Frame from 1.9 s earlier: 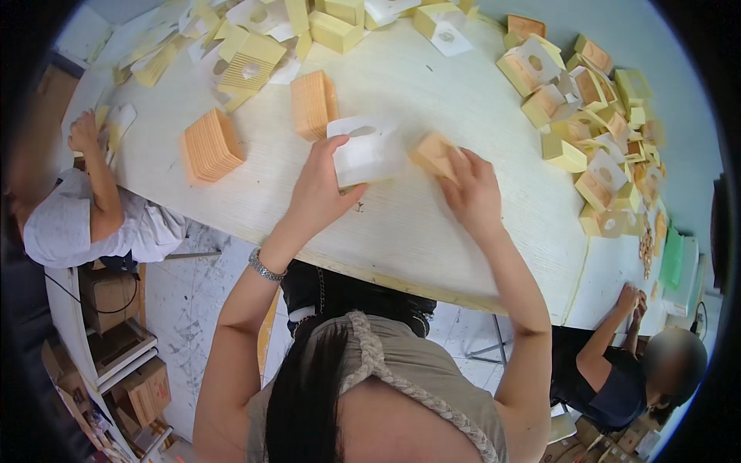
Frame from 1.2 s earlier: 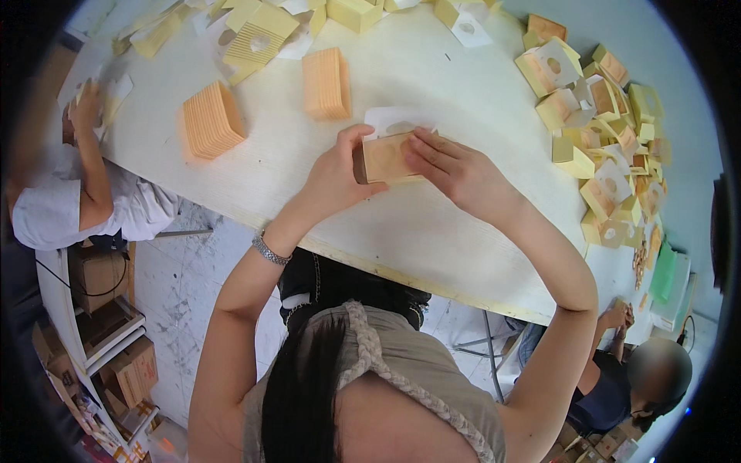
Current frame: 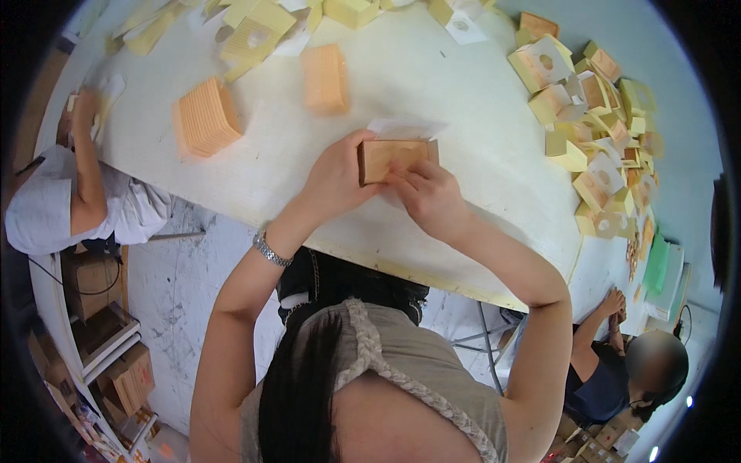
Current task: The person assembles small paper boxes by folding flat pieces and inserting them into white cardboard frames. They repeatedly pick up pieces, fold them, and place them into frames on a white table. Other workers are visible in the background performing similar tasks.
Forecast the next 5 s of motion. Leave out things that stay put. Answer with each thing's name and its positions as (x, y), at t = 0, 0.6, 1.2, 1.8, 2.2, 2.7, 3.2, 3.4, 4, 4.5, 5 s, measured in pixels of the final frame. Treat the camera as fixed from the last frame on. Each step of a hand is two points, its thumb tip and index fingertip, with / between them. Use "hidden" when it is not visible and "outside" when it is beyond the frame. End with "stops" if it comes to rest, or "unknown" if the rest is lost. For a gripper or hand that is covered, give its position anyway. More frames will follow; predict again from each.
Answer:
yellow and white paper box: (459, 17) (450, 8) (352, 174) (349, 151) (391, 141) (397, 138) (398, 144) (397, 140) (396, 143) stops
orange tray insert: hidden hidden (317, 70) (425, 110) (417, 150) (393, 150) (397, 153) (397, 150) (396, 154) stops
stack of orange tray inserts: (325, 79) (325, 79) (310, 72) (318, 72) stops
left hand: (382, 185)/(367, 131) (379, 170)/(360, 115) (342, 208)/(336, 158) (347, 190)/(315, 135) (376, 179)/(353, 116) (384, 181)/(359, 120) (383, 184)/(362, 125) (384, 183)/(361, 124) (384, 179)/(366, 126) stops
right hand: (401, 191)/(392, 179) (428, 16)/(436, 27) (324, 73)/(336, 67) (431, 109)/(439, 84) (432, 184)/(417, 160) (425, 168)/(406, 147) (424, 188)/(413, 176) (438, 148)/(432, 128) (430, 152)/(425, 142) (422, 150)/(424, 147) (427, 150)/(427, 139)

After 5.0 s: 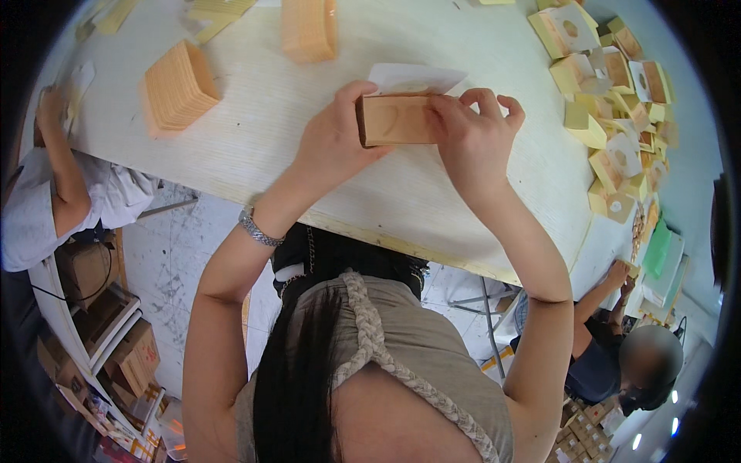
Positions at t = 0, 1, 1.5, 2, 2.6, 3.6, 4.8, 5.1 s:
yellow and white paper box: outside outside (400, 136) (353, 103) (366, 104) (440, 131) (425, 113) (427, 110)
orange tray insert: hidden hidden hidden (315, 24) (364, 30) (464, 141) (414, 124) (417, 121)
left hand: (388, 145)/(368, 88) (371, 131)/(364, 70) (381, 143)/(369, 88) (332, 97)/(316, 60) (332, 98)/(318, 65) (406, 156)/(415, 96) (399, 153)/(390, 85) (398, 154)/(389, 86)
right hand: (440, 112)/(440, 100) (533, 31)/(541, 17) (383, 124)/(393, 111) (314, 28)/(323, 23) (353, 17)/(352, 26) (463, 182)/(464, 142) (438, 157)/(425, 120) (462, 145)/(446, 125)

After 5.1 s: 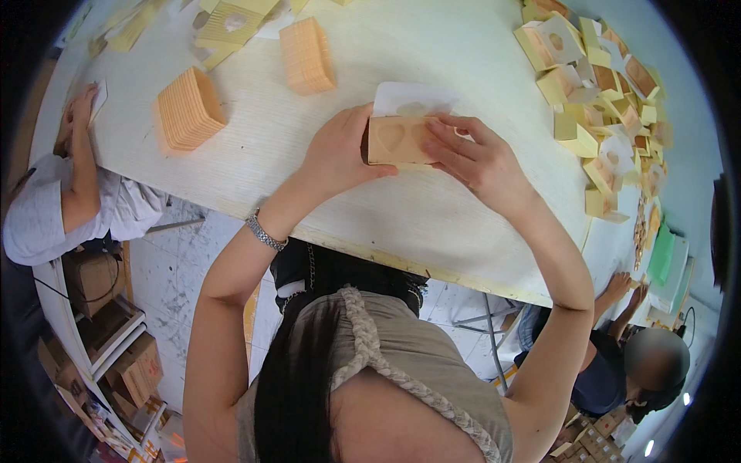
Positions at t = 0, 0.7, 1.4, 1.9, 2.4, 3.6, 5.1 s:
yellow and white paper box: (410, 130) (410, 142) (411, 146) (407, 140) (409, 141) (410, 140) (393, 125)
left hand: (390, 173)/(380, 109) (389, 177)/(379, 113) (378, 169)/(380, 121) (387, 172)/(383, 125) (380, 181)/(376, 122) (384, 176)/(374, 129) (385, 170)/(424, 150)
right hand: (449, 161)/(432, 143) (439, 178)/(425, 159) (387, 187)/(376, 161) (395, 180)/(383, 146) (420, 173)/(412, 162) (447, 177)/(436, 159) (427, 153)/(425, 136)

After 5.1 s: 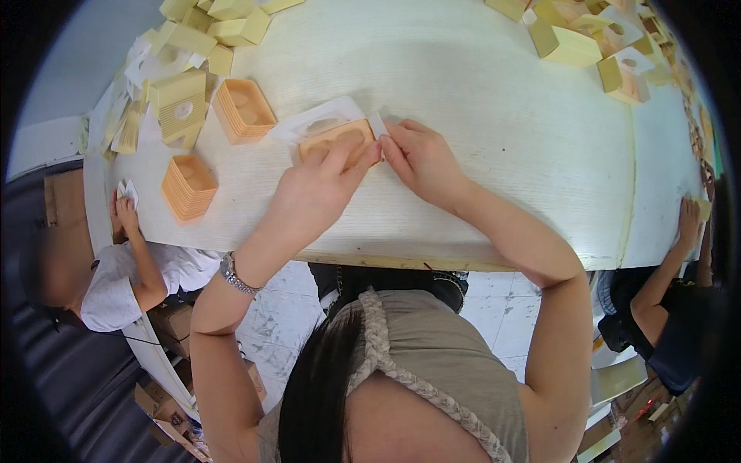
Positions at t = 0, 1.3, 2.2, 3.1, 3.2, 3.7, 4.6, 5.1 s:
yellow and white paper box: (331, 134) (353, 145) (365, 148) (363, 151) (362, 152) (362, 145) (359, 145) (368, 141)
orange tray insert: (336, 142) (350, 156) (361, 160) (356, 161) (355, 162) (360, 153) (357, 159) (367, 150)
left hand: (344, 178)/(372, 144) (356, 187)/(306, 121) (369, 193)/(312, 116) (363, 189)/(309, 117) (362, 187)/(308, 117) (370, 187)/(309, 119) (372, 188)/(303, 118) (367, 183)/(311, 123)
right hand: (381, 144)/(374, 127) (377, 175)/(365, 170) (371, 191)/(366, 182) (348, 186)/(346, 177) (346, 183)/(343, 171) (357, 191)/(353, 181) (360, 174)/(358, 158) (407, 192)/(395, 184)

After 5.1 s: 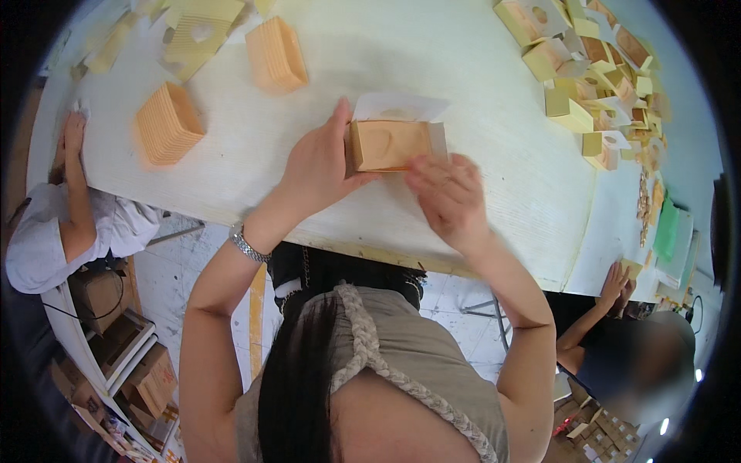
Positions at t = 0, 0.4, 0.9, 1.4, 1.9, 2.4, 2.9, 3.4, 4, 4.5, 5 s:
yellow and white paper box: hidden hidden hidden hidden hidden hidden hidden hidden hidden outside (358, 89)
left hand: (377, 176)/(348, 98) (367, 175)/(372, 137) (364, 174)/(368, 142) (359, 172)/(361, 150) (361, 175)/(373, 121) (373, 182)/(379, 125) (378, 177)/(384, 127) (382, 175)/(388, 117) (375, 170)/(366, 121) (358, 149)/(337, 79) (367, 147)/(316, 85)
right hand: (416, 194)/(410, 184) (436, 163)/(434, 158) (432, 179)/(426, 172) (414, 185)/(405, 178) (385, 185)/(370, 163) (389, 163)/(368, 158) (388, 174)/(386, 166) (388, 168)/(384, 158) (400, 178)/(385, 141) (530, 9)/outside (305, 102)/(322, 112)

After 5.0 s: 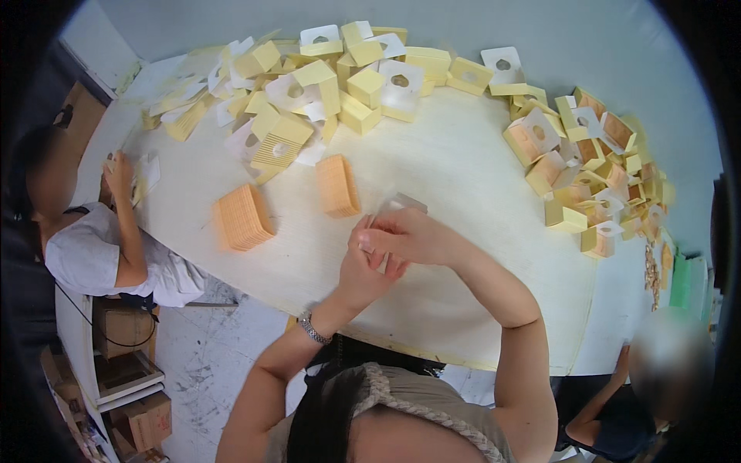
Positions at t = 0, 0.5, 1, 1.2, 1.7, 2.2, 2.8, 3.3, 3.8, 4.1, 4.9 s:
yellow and white paper box: (397, 220) (344, 265) (368, 231) (374, 217) (401, 231) (402, 226) (407, 234) stops
orange tray insert: hidden (326, 183) (418, 213) (441, 226) (401, 244) (400, 235) (405, 243) (404, 244) (409, 244) (408, 247) (410, 239)
stack of orange tray inserts: (337, 185) (319, 186) stops
left hand: (401, 263)/(366, 212) (349, 291)/(324, 253) (365, 263)/(336, 211) (370, 254)/(347, 198) (390, 266)/(376, 199) (387, 262)/(372, 200) (393, 266)/(379, 200) (393, 269)/(384, 204) (393, 270)/(388, 203) (392, 270)/(383, 204) (395, 267)/(385, 209)
right hand: (361, 229)/(371, 236) (322, 190)/(326, 181) (433, 215)/(437, 190) (446, 248)/(445, 223) (417, 259)/(401, 236) (428, 251)/(415, 236) (428, 266)/(414, 250) (401, 264)/(390, 256) (405, 278)/(392, 255) (427, 275)/(417, 253) (421, 260)/(414, 253)

